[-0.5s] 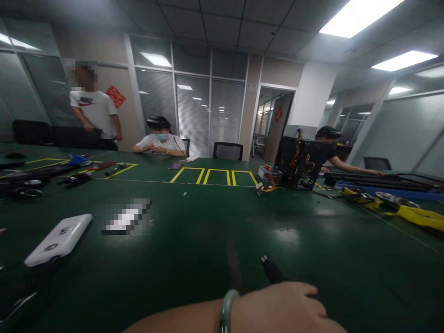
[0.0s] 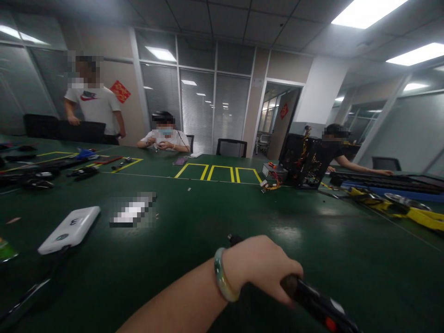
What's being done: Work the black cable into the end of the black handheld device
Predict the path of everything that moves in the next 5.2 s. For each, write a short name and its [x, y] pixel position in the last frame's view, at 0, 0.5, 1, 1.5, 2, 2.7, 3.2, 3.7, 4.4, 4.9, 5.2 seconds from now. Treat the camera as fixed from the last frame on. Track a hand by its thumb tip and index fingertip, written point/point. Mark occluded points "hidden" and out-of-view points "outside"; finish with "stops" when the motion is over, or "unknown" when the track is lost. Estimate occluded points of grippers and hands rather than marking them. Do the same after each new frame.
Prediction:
black and brown electric screwdriver: [286, 282] [254, 239] [222, 216] [210, 220] [211, 225] [209, 237] [208, 237] [207, 225] [213, 224] [209, 219] [206, 219]
black cable: hidden [362, 266] [284, 211] [291, 251] [292, 254] [287, 272] [295, 251] [302, 254] [294, 261] [292, 248] [288, 244]
left hand: [297, 312]/[295, 285] [262, 260]/[262, 245] [230, 229]/[229, 217] [230, 227]/[227, 214] [240, 237]/[238, 222] [252, 255]/[246, 238] [250, 244]/[247, 237] [246, 236]/[242, 228] [257, 237]/[255, 232] [256, 222]/[251, 220] [239, 229]/[239, 218]

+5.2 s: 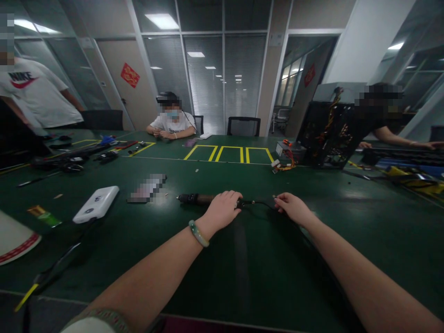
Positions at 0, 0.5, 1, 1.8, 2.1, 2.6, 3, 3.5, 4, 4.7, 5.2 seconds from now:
black and brown electric screwdriver: [210, 200] [210, 198] [201, 210] [211, 205] [212, 208] stops
black cable: [298, 228] [295, 239] [292, 240] [292, 240] [289, 245] [281, 253] [281, 259] stops
left hand: [243, 211]/[244, 200] [241, 206]/[242, 196] [236, 207]/[239, 203] [246, 208]/[247, 198] [249, 210]/[249, 206] [249, 215]/[250, 211] [249, 215]/[251, 211] [250, 213]/[251, 211] [252, 214]/[252, 212] stops
right hand: [275, 201]/[276, 202] [276, 224]/[279, 226] [272, 221]/[268, 215] [268, 217]/[265, 207] [267, 223]/[268, 217] [260, 221]/[260, 222] [260, 218]/[261, 218] [261, 217]/[262, 218] [262, 217]/[263, 218] [261, 217]/[259, 217] [261, 217]/[259, 219]

